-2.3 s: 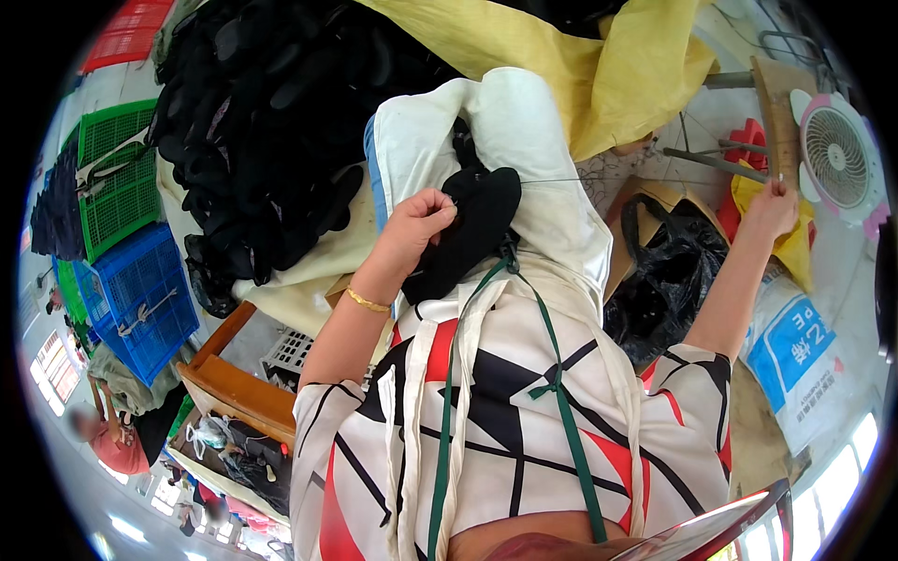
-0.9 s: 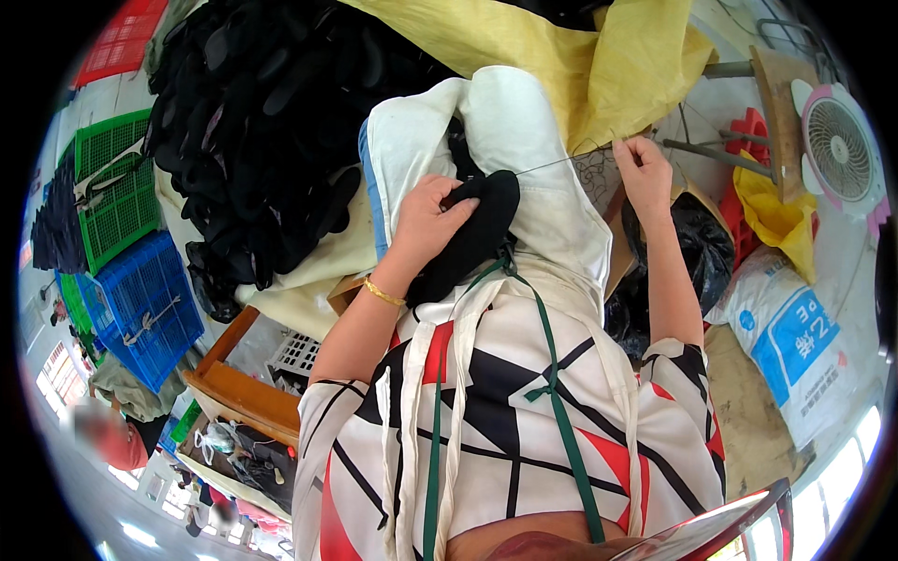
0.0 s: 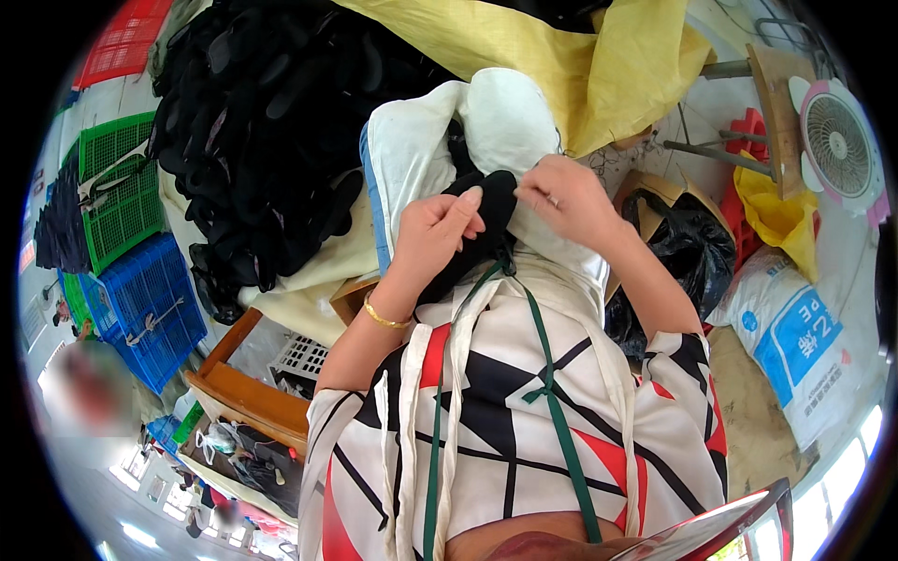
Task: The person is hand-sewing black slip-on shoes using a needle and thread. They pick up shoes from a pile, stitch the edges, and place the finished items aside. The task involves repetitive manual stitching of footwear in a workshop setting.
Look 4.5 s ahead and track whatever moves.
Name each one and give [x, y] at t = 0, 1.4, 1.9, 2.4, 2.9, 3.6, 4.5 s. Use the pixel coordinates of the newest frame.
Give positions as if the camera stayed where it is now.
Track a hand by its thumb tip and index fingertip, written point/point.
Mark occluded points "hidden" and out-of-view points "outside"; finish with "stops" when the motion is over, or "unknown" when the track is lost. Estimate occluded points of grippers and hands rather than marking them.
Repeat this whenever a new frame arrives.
sewing needle with black thread: [516, 192] [624, 131] [594, 141] [567, 150] [554, 145] [501, 183] [500, 215]
metal thread snips: [505, 255] [505, 255] [505, 255] [505, 255] [505, 255] [505, 255] [529, 234]
left hand: [478, 197]/[476, 223] [472, 206]/[469, 207] [471, 205]/[468, 207] [472, 206]/[470, 207] [479, 199]/[475, 196] [465, 189]/[459, 188] [469, 185]/[469, 187]
right hand: [521, 202]/[529, 196] [637, 121]/[641, 125] [609, 160]/[603, 137] [566, 150]/[573, 156] [559, 149]/[571, 149] [524, 189]/[520, 185] [529, 236]/[528, 223]

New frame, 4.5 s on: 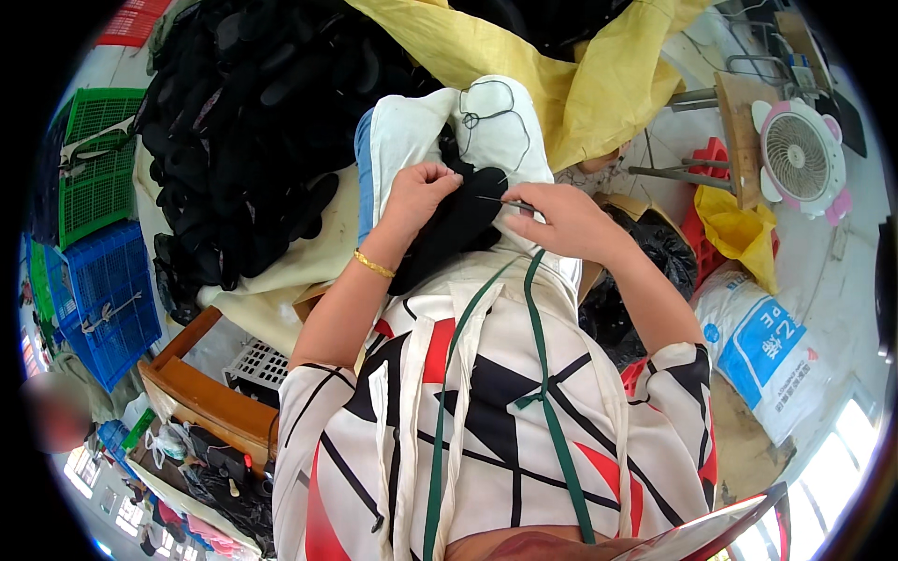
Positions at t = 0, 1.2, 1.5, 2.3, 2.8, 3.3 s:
black slip-on shoe: [452, 227] [458, 227] [459, 226] [423, 197] [414, 199] outside
sewing needle with black thread: [491, 201] [511, 189] [545, 170] [488, 171] [510, 81] outside
metal thread snips: [525, 209] [494, 234] stops
left hand: [459, 178]/[457, 181] [480, 216]/[474, 215] [471, 224]/[455, 226] [407, 204]/[419, 185] [427, 206]/[435, 187] [386, 181]/[381, 164]
right hand: [518, 220]/[516, 210] [513, 204]/[521, 195] [543, 185]/[545, 182] [462, 194]/[485, 193] [457, 213]/[472, 206] outside

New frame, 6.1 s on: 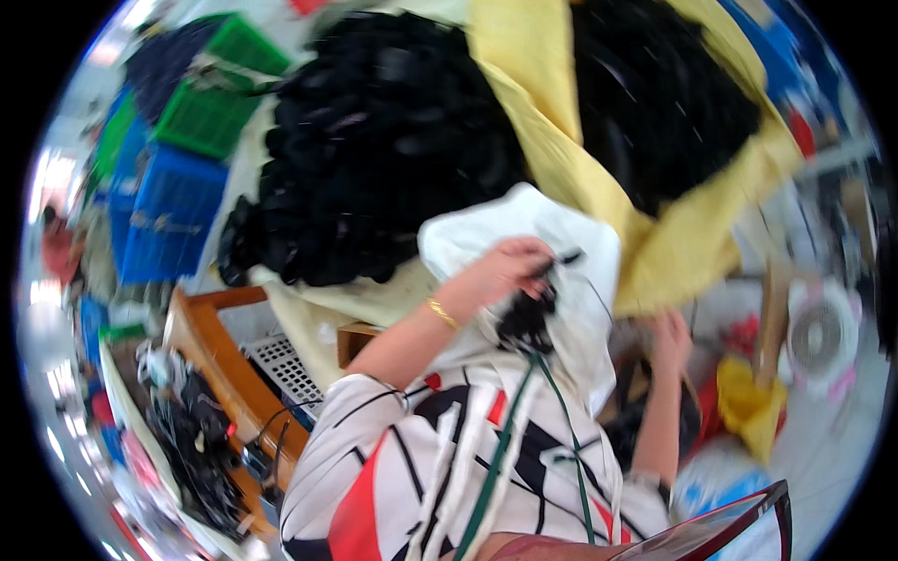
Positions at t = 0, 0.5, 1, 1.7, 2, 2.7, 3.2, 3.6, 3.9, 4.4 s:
sewing needle with black thread: hidden [554, 290] [542, 304] [547, 288] [541, 295] [553, 285] [554, 293] [561, 296] [563, 297] [553, 299]
black fabric bow with rhinestone: [550, 266] [534, 297] [530, 312] [528, 291] [528, 291] [531, 311] [525, 305] [529, 303] [524, 307] [522, 316]
left hand: [540, 259]/[548, 261] [514, 273]/[525, 275] [529, 319]/[529, 315] [518, 291]/[525, 286] [521, 290]/[525, 276] [524, 303]/[526, 298] [514, 288]/[517, 288] [525, 308]/[528, 291] [516, 309]/[524, 299] [514, 317]/[524, 307]
right hand: [656, 320]/[658, 310] [551, 290]/[553, 305] [542, 303]/[543, 309] [540, 296]/[535, 299] [538, 304]/[538, 305] [534, 324]/[541, 305] [526, 321]/[540, 309] [544, 318]/[552, 310] [541, 323]/[548, 310] [554, 296]/[550, 299]

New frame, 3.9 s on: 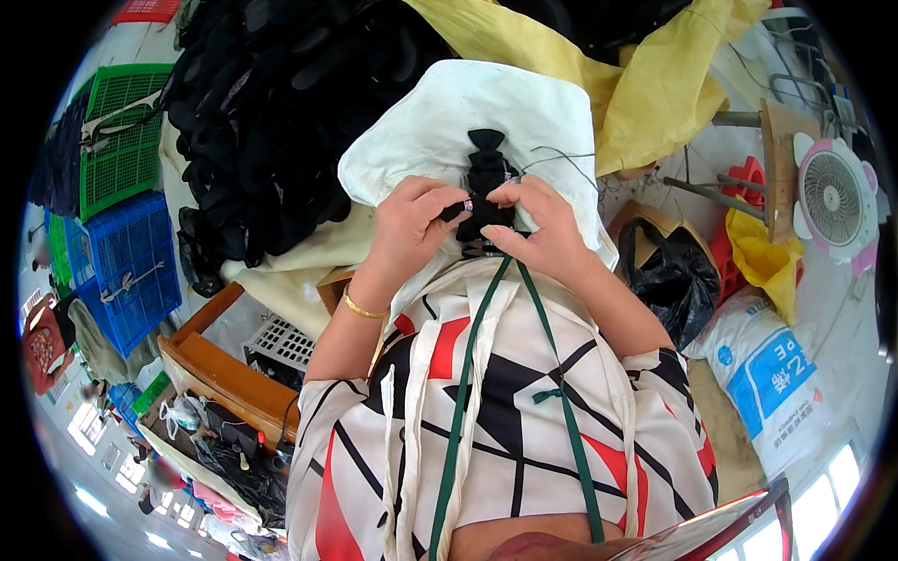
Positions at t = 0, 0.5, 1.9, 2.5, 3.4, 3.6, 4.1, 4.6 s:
sewing needle with black thread: [511, 181] [503, 185] [483, 199] [497, 187] [477, 238] [475, 239] [475, 250] [477, 260]
black fabric bow with rhinestone: [467, 208] [470, 218] [458, 203] [450, 205] [458, 244] [459, 246] [461, 256] [468, 265]
metal thread snips: [491, 248] [491, 248] [494, 207] [529, 204] [511, 239] [509, 241] [503, 231] [498, 222]
left hand: [459, 213]/[463, 198] [461, 222]/[467, 208] [438, 214]/[448, 197] [442, 212]/[442, 201] [452, 251]/[458, 231] [454, 253]/[461, 235] [460, 262]/[465, 245] [465, 272]/[471, 256]
right hand: [493, 221]/[496, 203] [501, 182]/[500, 185] [488, 212]/[499, 209] [507, 197]/[510, 199] [500, 242]/[491, 236] [501, 244]/[487, 237] [496, 252]/[483, 248] [490, 265]/[487, 264]

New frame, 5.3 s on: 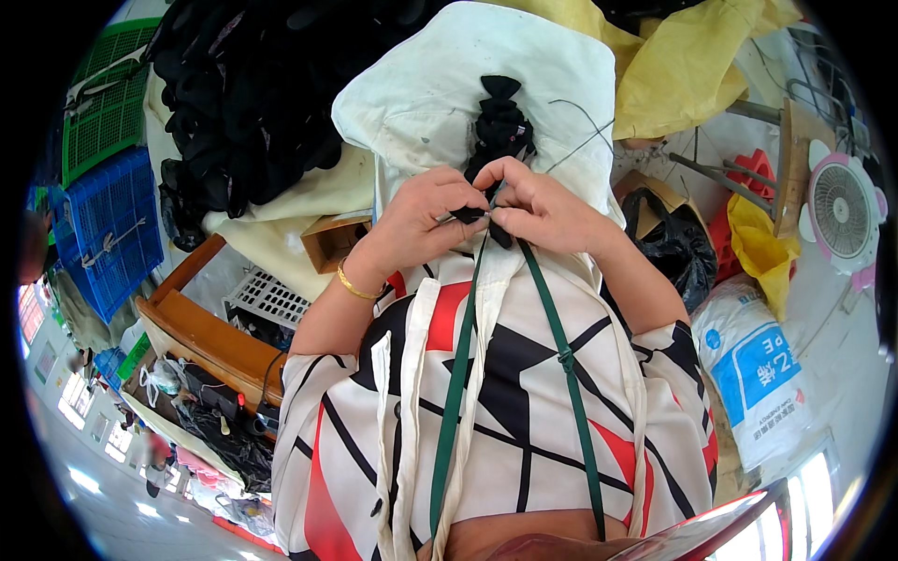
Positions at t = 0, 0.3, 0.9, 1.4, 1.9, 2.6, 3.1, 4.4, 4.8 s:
black slip-on shoe: hidden hidden hidden hidden hidden [407, 3] outside [422, 136] [426, 134]
sewing needle with black thread: [485, 212] [502, 182] [607, 141] [829, 253] [510, 119] [548, 74] [548, 65] [473, 133] [449, 126]
black fabric bow with rhinestone: [483, 219] [475, 200] [447, 172] [341, 142] [481, 124] [549, 80] [549, 72] [480, 136] hidden
left hand: [479, 224]/[481, 210] [471, 208]/[469, 198] [450, 174]/[450, 163] [343, 140]/[343, 142] [483, 128]/[484, 130] outside outside [428, 128]/[432, 115] [424, 123]/[426, 120]
right hand: [498, 216]/[486, 192] [508, 187]/[509, 178] [638, 122]/[630, 129] [828, 241]/[817, 237] [522, 134]/[518, 116] [548, 81]/[554, 71] [545, 77]/[552, 64] [476, 139]/[473, 128] [465, 138]/[465, 135]

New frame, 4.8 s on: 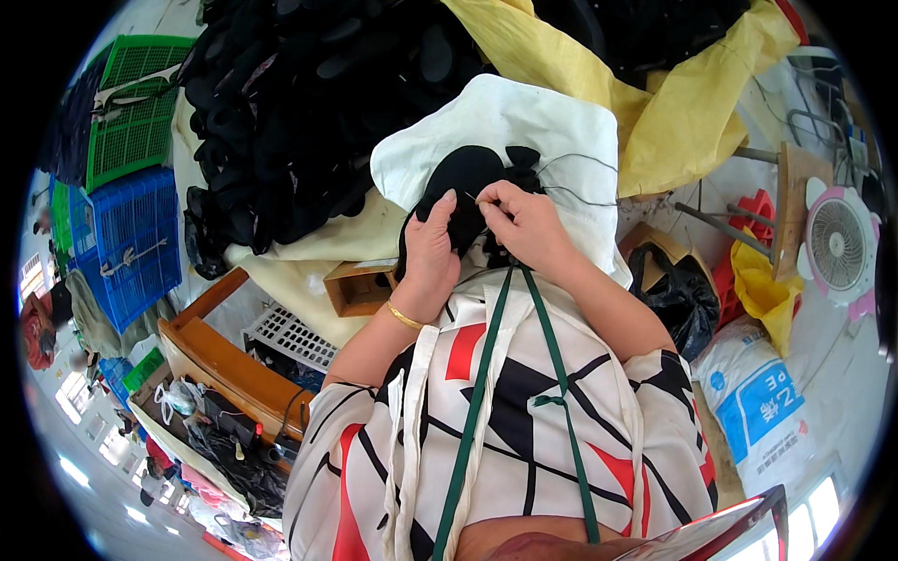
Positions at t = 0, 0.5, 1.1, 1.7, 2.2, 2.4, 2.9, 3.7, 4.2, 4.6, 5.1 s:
black slip-on shoe: [452, 203] [452, 204] [452, 205] [449, 209] [454, 206] [461, 207] [458, 189] [510, 161] [504, 185] [522, 192] [514, 186]
sewing needle with black thread: [473, 198] [474, 200] [477, 203] [484, 173] [516, 168] [774, 112] [538, 185] [811, 280] [789, 325] [778, 309] [544, 212]
left hand: [451, 194]/[453, 190] [457, 197]/[455, 191] [457, 198]/[459, 191] [473, 206]/[479, 200] [460, 206]/[466, 206] [458, 205]/[466, 207] [474, 188]/[473, 201] [528, 172]/[524, 158] [515, 202]/[517, 190] [543, 205]/[534, 183] [509, 219]/[498, 205]
right hand: [487, 209]/[486, 206] [488, 209]/[488, 208] [486, 211]/[484, 204] [485, 188]/[487, 178] [530, 162]/[525, 160] [772, 113]/[771, 115] [540, 208]/[539, 201] [813, 279]/[810, 275] [791, 323]/[787, 321] [775, 307]/[780, 304] [545, 241]/[557, 237]

